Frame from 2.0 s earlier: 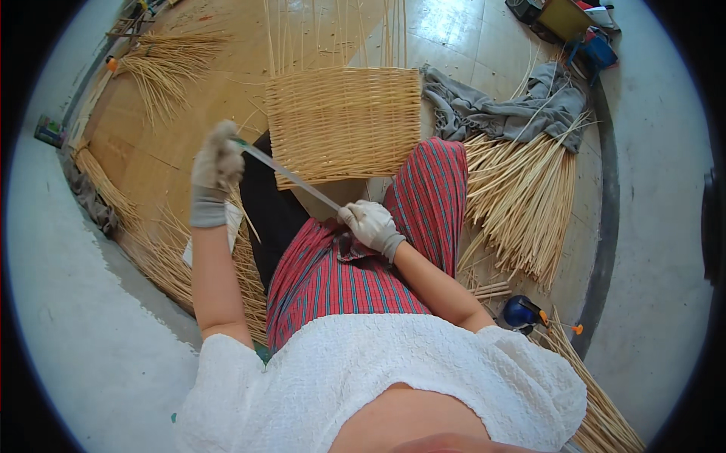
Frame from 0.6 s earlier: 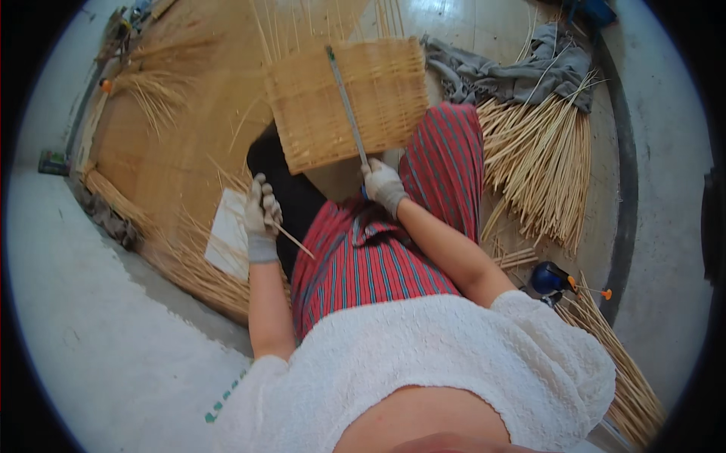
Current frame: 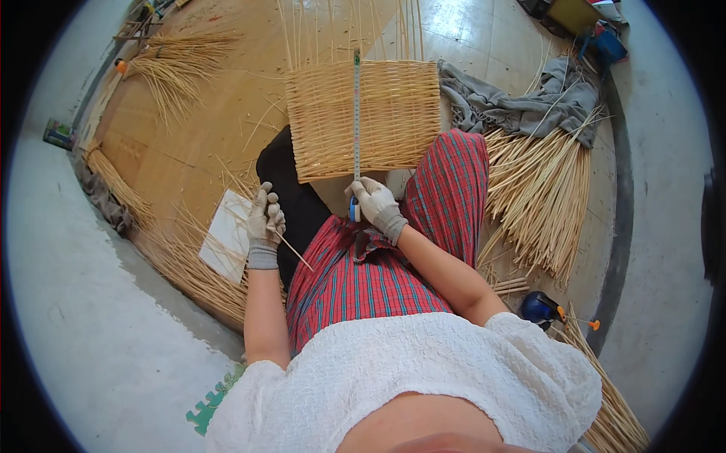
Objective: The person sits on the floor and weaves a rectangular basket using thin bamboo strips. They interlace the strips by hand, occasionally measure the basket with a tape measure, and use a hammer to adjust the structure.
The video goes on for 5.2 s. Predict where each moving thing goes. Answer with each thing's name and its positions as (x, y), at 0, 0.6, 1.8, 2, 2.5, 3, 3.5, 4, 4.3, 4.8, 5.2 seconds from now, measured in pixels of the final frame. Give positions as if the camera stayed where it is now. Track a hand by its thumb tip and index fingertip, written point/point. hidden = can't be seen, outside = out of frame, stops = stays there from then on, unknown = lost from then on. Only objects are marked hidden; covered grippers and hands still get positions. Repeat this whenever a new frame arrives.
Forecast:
rectangular woven basket: (363, 119) (363, 119) (380, 129) (360, 127) (375, 132) (353, 150) (366, 140) (366, 140) (366, 140) (367, 125) (373, 116)
blue and white tape measure: (355, 210) (353, 211) (405, 194) (429, 196) (442, 200) (461, 194) (483, 187) (460, 234) (441, 269) stops
long thin bamboo strip: hidden hidden hidden hidden hidden hidden hidden hidden (255, 290) (309, 105) (356, 118)
left hand: (259, 191)/(267, 185) (256, 193)/(266, 185) (330, 75)/(338, 68) (384, 112)/(386, 87) (347, 121)/(348, 101) (360, 130)/(357, 103) (200, 290)/(201, 289) (283, 297)/(278, 299) (250, 279)/(248, 278) (352, 107)/(354, 103) (415, 121)/(418, 116)
right hand: (353, 183)/(347, 192) (349, 186)/(352, 188) (411, 171)/(400, 177) (437, 171)/(427, 176) (450, 174)/(439, 176) (442, 163)/(435, 165) (479, 147)/(471, 150) (424, 252)/(426, 250) (441, 176)/(434, 165) (429, 142)/(435, 143) (435, 145)/(439, 145)

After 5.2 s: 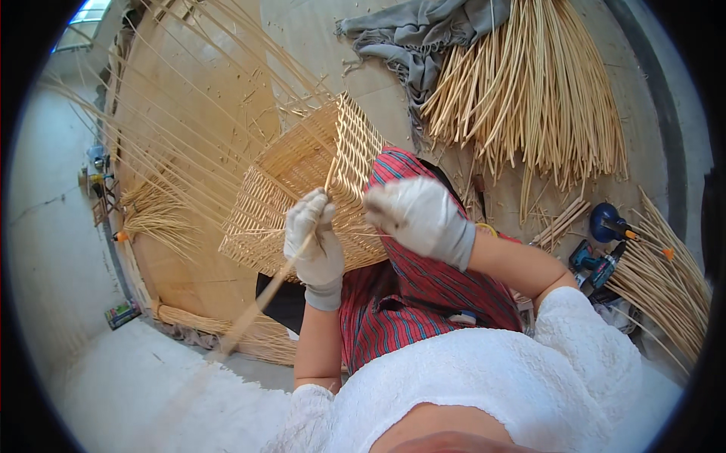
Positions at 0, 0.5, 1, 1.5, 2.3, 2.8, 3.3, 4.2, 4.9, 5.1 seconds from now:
rectangular woven basket: (306, 190) (299, 199) (308, 205) (308, 209) (316, 217) (315, 221) (319, 200) (317, 212) (310, 204) (305, 209)
long thin bamboo strip: (272, 289) (355, 312) (247, 236) (254, 256) (325, 164) (258, 232) (253, 149) (346, 177) (387, 142) (391, 142)
left hand: (331, 208)/(328, 201) (349, 220)/(353, 206) (303, 196)/(314, 192) (316, 205)/(323, 198) (280, 140)/(268, 118) (282, 211)/(278, 200) (280, 183)/(271, 174) (295, 183)/(300, 182) (318, 179)/(315, 182) (357, 188)/(327, 164)
right hand: (374, 211)/(379, 203) (346, 181)/(328, 187) (355, 169)/(343, 172) (357, 177)/(350, 174) (351, 169)/(357, 166) (348, 171)/(347, 162) (298, 191)/(292, 160) (347, 163)/(343, 147) (367, 147)/(372, 145) (366, 155)/(371, 153)

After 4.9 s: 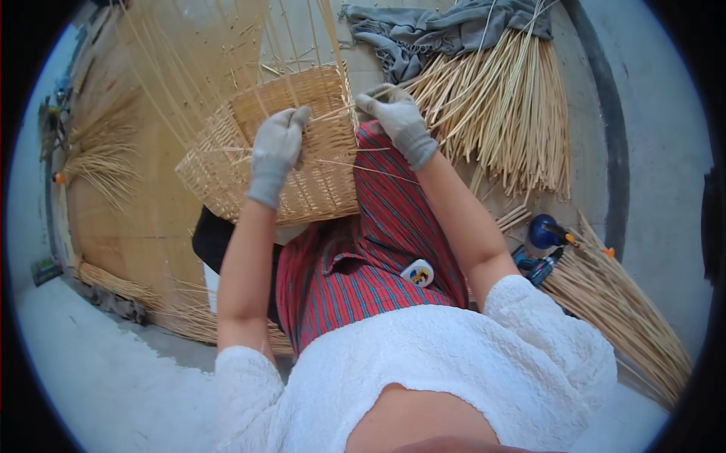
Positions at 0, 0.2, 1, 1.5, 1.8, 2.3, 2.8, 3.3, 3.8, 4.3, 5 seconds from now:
rectangular woven basket: (278, 147) (279, 144) (298, 127) (304, 132) (297, 132) (327, 124) (263, 160) (254, 160) (256, 158) (260, 157) (240, 177)
blue and white tape measure: (417, 274) (417, 274) (417, 274) (417, 274) (417, 274) (417, 274) (417, 274) (417, 274) (417, 274) (417, 274) (302, 219)
long thin bamboo strip: (380, 95) (385, 94) (316, 56) (346, 79) (354, 64) hidden hidden hidden hidden hidden hidden
left hand: (309, 109)/(299, 116) (345, 124)/(326, 93) (343, 128)/(331, 93) (353, 128)/(346, 112) (356, 140)/(336, 115) (287, 150)/(272, 125) (201, 180)/(182, 166) (240, 134)/(220, 107) (233, 113)/(229, 114) (228, 104)/(225, 104) (272, 210)/(277, 209)
right hand: (360, 96)/(362, 98) (357, 102)/(360, 103) (305, 55)/(295, 34) (330, 78)/(327, 73) (322, 95)/(323, 96) (370, 88)/(371, 86) (295, 169)/(290, 154) (255, 86)/(260, 83) (208, 89)/(195, 72) (334, 151)/(328, 131) (281, 233)/(277, 201)

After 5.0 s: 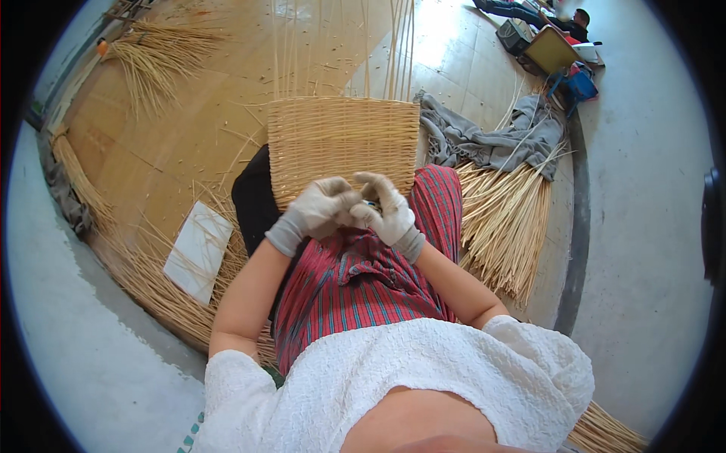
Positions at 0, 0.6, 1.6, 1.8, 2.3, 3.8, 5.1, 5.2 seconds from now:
rectangular woven basket: (343, 149) (344, 144) (345, 142) (342, 146) (369, 147) (387, 167) (389, 156) (389, 153)
blue and white tape measure: (369, 210) (325, 245) (326, 231) (325, 232) (378, 220) hidden (429, 295) (429, 295)
left hand: (352, 189)/(350, 193) (292, 112)/(305, 75) (292, 109)/(303, 78) (288, 106)/(276, 79) (361, 116)/(348, 89) (355, 158)/(358, 133) (417, 148)/(419, 142) (417, 147)/(418, 142)
right hand: (354, 208)/(362, 184) (315, 219)/(316, 232) (322, 205)/(323, 211) (322, 209)/(325, 216) (387, 199)/(376, 206) (421, 285)/(421, 273) (441, 147)/(447, 141) (445, 149)/(453, 142)

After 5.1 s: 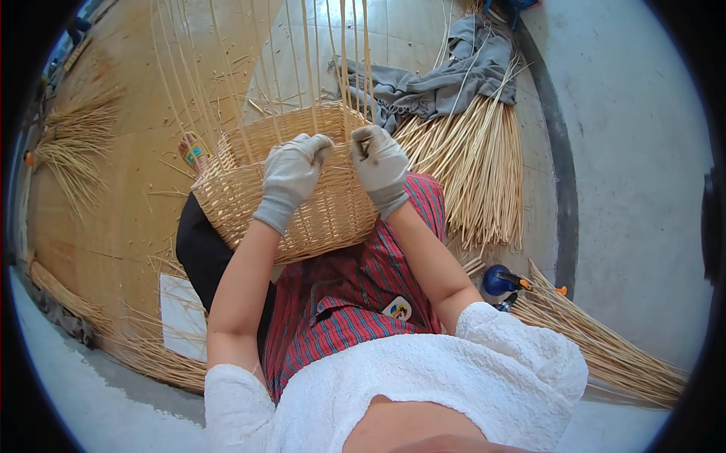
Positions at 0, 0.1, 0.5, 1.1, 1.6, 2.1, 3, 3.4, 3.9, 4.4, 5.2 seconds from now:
rectangular woven basket: (293, 183) (291, 181) (293, 182) (293, 184) (291, 187) (297, 178) (292, 181) (291, 192) (291, 192) (291, 184) (287, 153)
blue and white tape measure: (397, 309) (397, 309) (397, 309) (397, 309) (397, 309) (397, 309) (397, 309) (389, 287) (379, 257) (409, 235) (346, 236)
left hand: (325, 155)/(326, 145) (326, 153)/(326, 145) (328, 154)/(328, 148) (315, 145)/(323, 125) (281, 166)/(301, 141) (354, 154)/(362, 143) (354, 142)/(357, 141) (369, 213)/(363, 185) (380, 256)/(374, 252) (316, 253)/(306, 218) (295, 214)/(291, 161)
right hand: (355, 141)/(360, 130) (360, 142)/(366, 131) (337, 149)/(341, 140) (342, 190)/(341, 180) (361, 98)/(369, 76) (383, 136)/(387, 130) (403, 295)/(389, 279) (399, 298)/(383, 279) (381, 264)/(369, 234) (397, 221)/(398, 221) (341, 211)/(341, 221)

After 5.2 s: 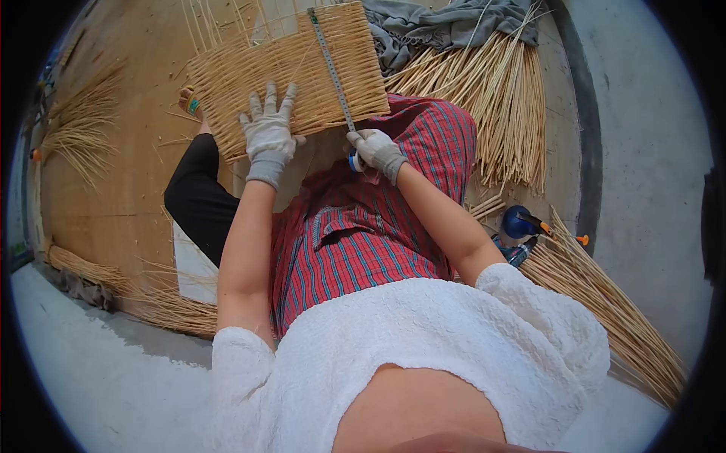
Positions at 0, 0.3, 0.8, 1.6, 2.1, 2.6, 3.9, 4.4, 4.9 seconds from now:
rectangular woven basket: (289, 79) (289, 81) (290, 100) (287, 95) (289, 102) stops
blue and white tape measure: (356, 162) (358, 161) (354, 166) (344, 70) (360, 62) (352, 151) (417, 28) (406, 37) (397, 68)
left hand: (300, 139)/(293, 86) (300, 140)/(293, 86) (310, 161)/(300, 112) (311, 73)/(324, 58) (299, 61)/(301, 44) (256, 106)/(247, 93) (190, 98)/(185, 96) (184, 102)/(178, 99) (199, 98)/(192, 93)
right hand: (349, 135)/(351, 147) (351, 134)/(354, 146) (351, 139)/(347, 150) (337, 71)/(340, 70) (353, 45)/(351, 51) (342, 116)/(331, 129) (388, 28)/(402, 38) (386, 37)/(398, 43) (391, 52)/(381, 65)

